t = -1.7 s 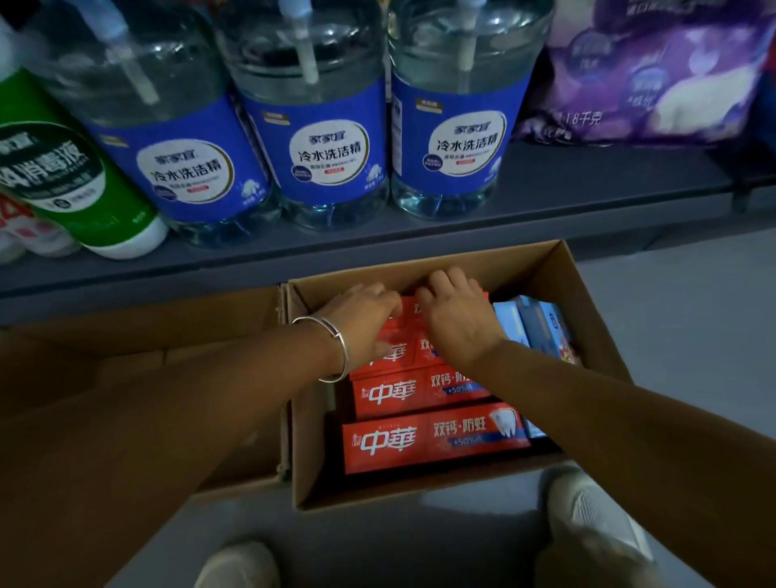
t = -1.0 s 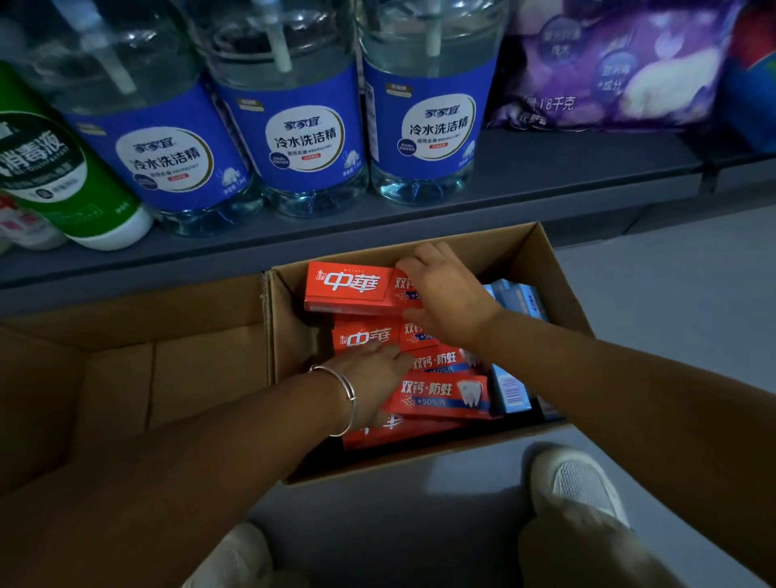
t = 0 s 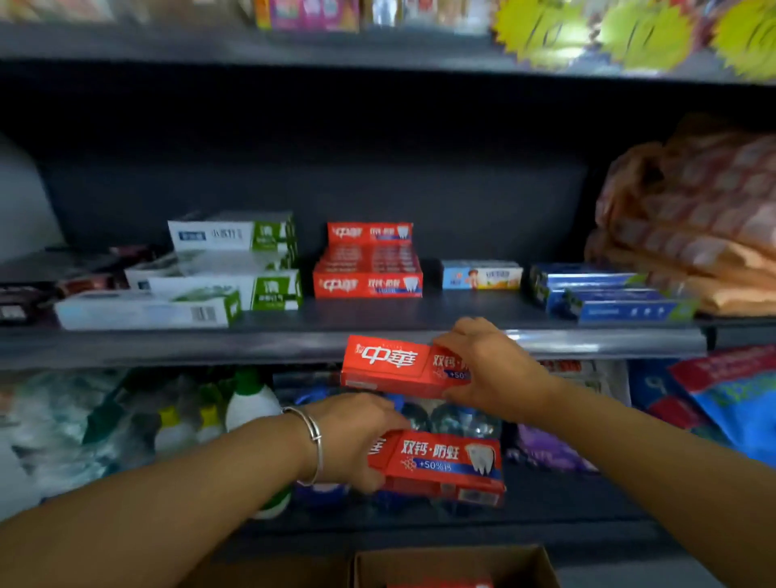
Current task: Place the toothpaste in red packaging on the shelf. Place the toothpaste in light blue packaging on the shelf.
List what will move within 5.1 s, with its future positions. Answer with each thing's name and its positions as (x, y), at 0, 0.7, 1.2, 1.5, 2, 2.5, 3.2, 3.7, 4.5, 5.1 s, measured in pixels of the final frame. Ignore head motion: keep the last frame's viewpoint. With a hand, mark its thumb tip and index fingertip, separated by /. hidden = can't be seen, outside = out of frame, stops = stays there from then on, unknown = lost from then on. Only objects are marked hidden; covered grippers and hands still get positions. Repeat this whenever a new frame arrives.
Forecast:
red toothpaste box: (406, 367) (377, 253) (373, 285) (373, 287) (377, 288) (369, 285) (357, 281) stops
red toothpaste box: (422, 464) (381, 301) (372, 307) (372, 307) (373, 305) (374, 295) (360, 296) stops
left hand: (386, 476)/(410, 431) (368, 305)/(390, 271) (358, 313)/(380, 286) (357, 313)/(379, 287) (360, 312)/(380, 280) (359, 305)/(374, 271) (354, 306)/(372, 305) (357, 308)/(373, 307) (404, 575)/(407, 535) outside
right hand: (431, 393)/(424, 343) (394, 267)/(382, 223) (377, 283)/(359, 272) (371, 281)/(360, 273) (369, 264)/(362, 266) (376, 297)/(372, 282) (382, 298)/(370, 282) (375, 300)/(367, 283) (458, 566)/(448, 529) outside

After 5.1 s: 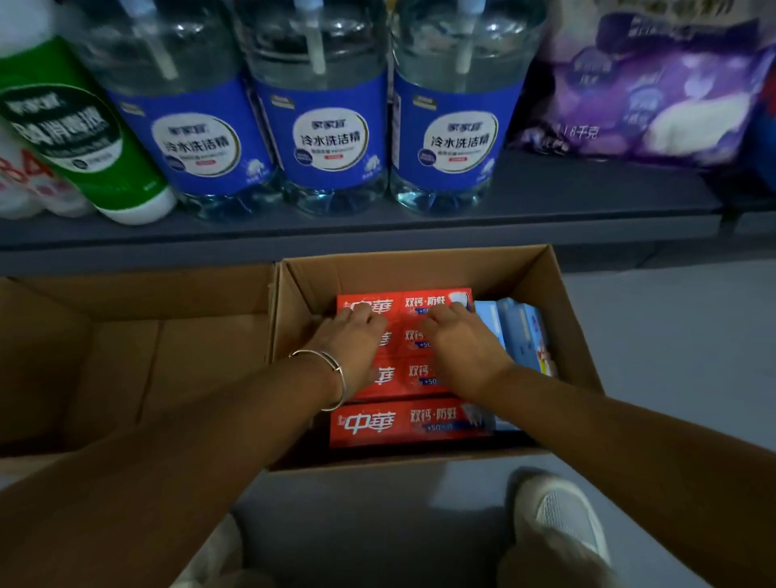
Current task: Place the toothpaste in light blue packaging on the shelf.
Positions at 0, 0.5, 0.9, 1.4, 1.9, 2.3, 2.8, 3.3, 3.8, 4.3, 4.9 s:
light blue toothpaste box: (492, 333) (492, 333) (516, 369) (486, 376) (524, 317) hidden hidden hidden hidden hidden hidden
light blue toothpaste box: (530, 342) (564, 399) (578, 389) (574, 375) (602, 289) hidden hidden hidden hidden hidden hidden
left hand: (381, 365)/(386, 321) (453, 344)/(480, 300) (463, 318)/(491, 309) (427, 344)/(443, 324) (437, 297)/(452, 273) (499, 39)/outside unknown
right hand: (437, 343)/(419, 319) (505, 322)/(510, 297) (510, 331)/(508, 301) (500, 343)/(504, 287) (492, 286)/(496, 264) outside unknown

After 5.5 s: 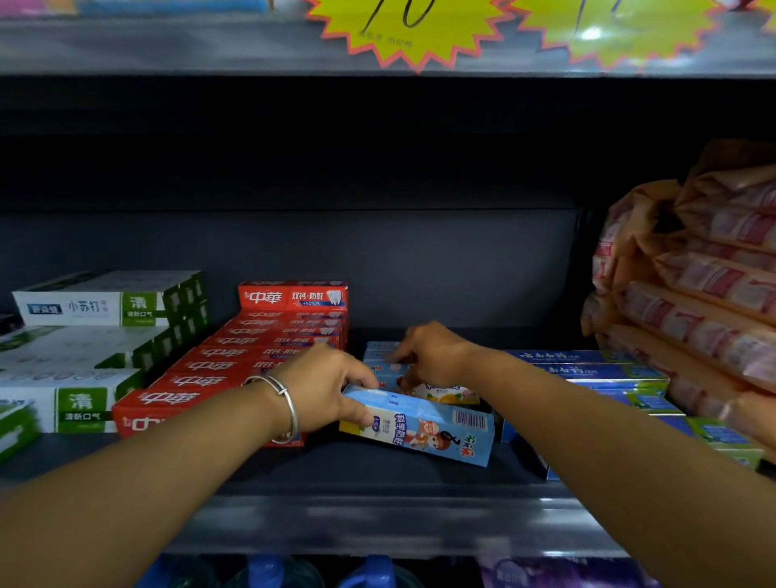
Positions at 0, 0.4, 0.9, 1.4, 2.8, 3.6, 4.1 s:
light blue toothpaste box: (417, 426) (417, 425) (413, 400) (415, 400) hidden hidden hidden
left hand: (377, 418)/(384, 393) (378, 419)/(383, 399) (377, 399)/(376, 377) (372, 406)/(367, 360) outside outside outside
right hand: (400, 383)/(386, 356) (403, 374)/(389, 354) (390, 360)/(398, 366) (401, 398)/(394, 375) outside outside outside

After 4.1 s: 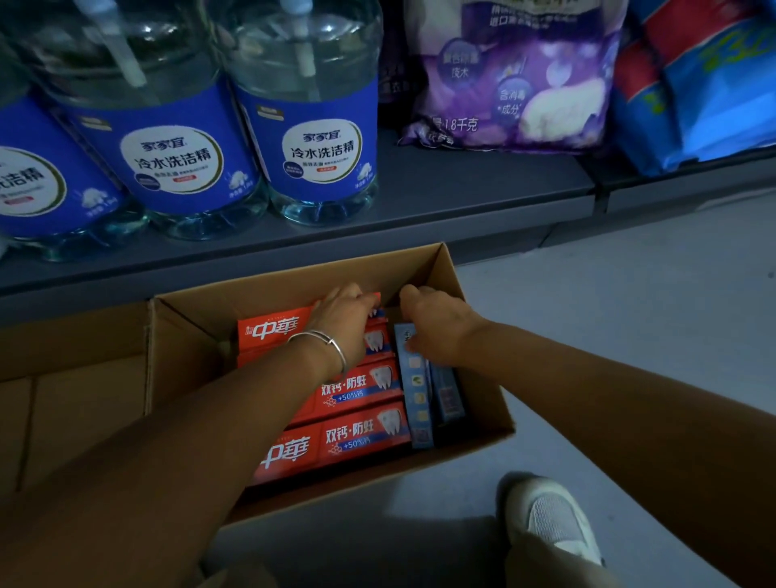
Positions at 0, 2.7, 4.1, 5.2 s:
light blue toothpaste box: (415, 384) (388, 74) hidden hidden
light blue toothpaste box: (445, 386) (429, 235) hidden hidden
left hand: (357, 327)/(381, 291) (288, 218)/(311, 211) unknown
right hand: (397, 337)/(397, 303) (404, 43)/(409, 62) unknown

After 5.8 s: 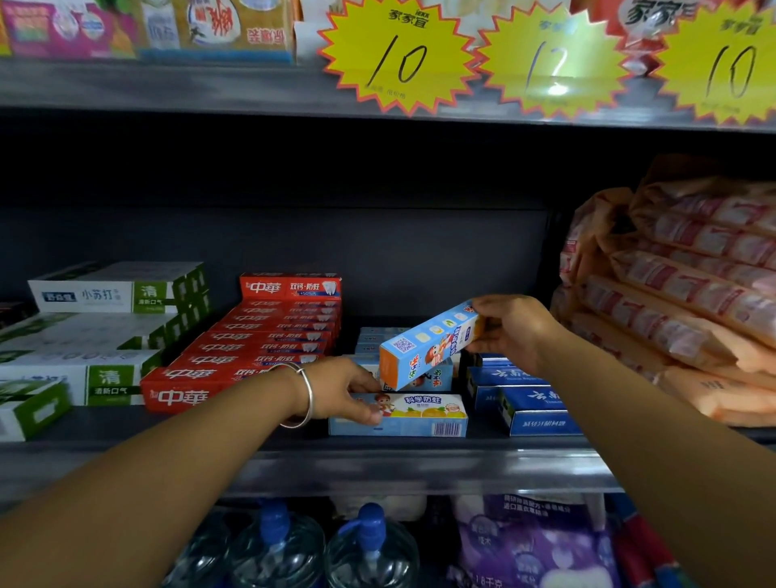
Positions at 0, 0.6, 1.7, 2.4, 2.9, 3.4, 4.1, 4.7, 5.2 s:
light blue toothpaste box: (432, 343) (427, 342) (443, 327) (441, 331) (436, 338) (416, 378) (409, 352) (411, 344) (409, 383)
light blue toothpaste box: (399, 413) (399, 400) (401, 388) (402, 386) (407, 386) (386, 393) stops
left hand: (384, 415)/(386, 382) (379, 415)/(385, 366) (386, 389)/(376, 338) (383, 382)/(368, 353) (395, 387)/(373, 331) (378, 394)/(367, 374) (376, 392)/(358, 386) (365, 358)/(366, 341) (380, 375)/(395, 342)
right hand: (473, 303)/(466, 309) (470, 306)/(464, 311) (489, 302)/(489, 311) (486, 305)/(491, 314) (482, 310)/(483, 319) (468, 340)/(465, 350) (406, 361)/(405, 359) (417, 350)/(405, 344) (413, 355)/(408, 372)

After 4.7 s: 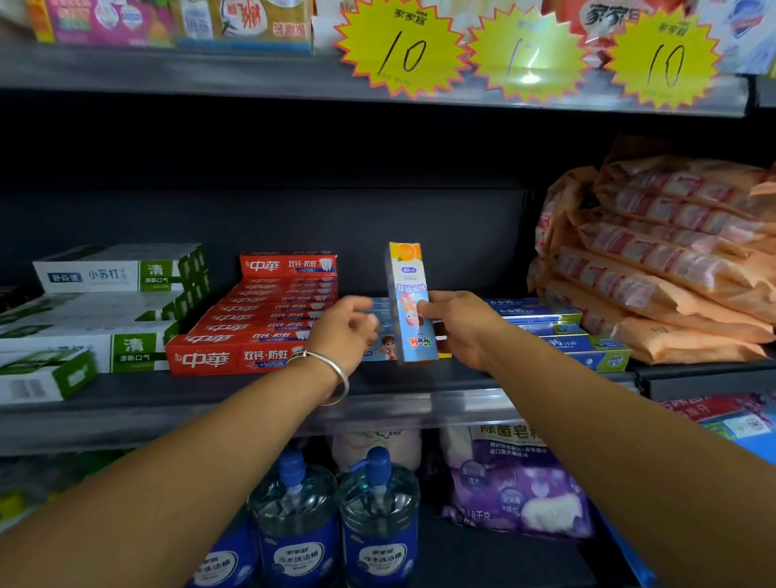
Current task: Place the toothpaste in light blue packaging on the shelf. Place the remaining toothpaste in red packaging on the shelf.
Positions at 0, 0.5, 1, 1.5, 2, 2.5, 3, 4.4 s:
light blue toothpaste box: (411, 302) (411, 333) (410, 337) (402, 354) (409, 367) stops
left hand: (372, 315)/(370, 302) (385, 328)/(398, 300) (386, 318)/(394, 291) (358, 346)/(382, 314) (389, 489)/(404, 464) outside outside outside
right hand: (416, 308)/(405, 304) (413, 311)/(409, 326) (410, 328)/(407, 310) (426, 342)/(420, 326) (452, 453)/(445, 433) outside outside outside

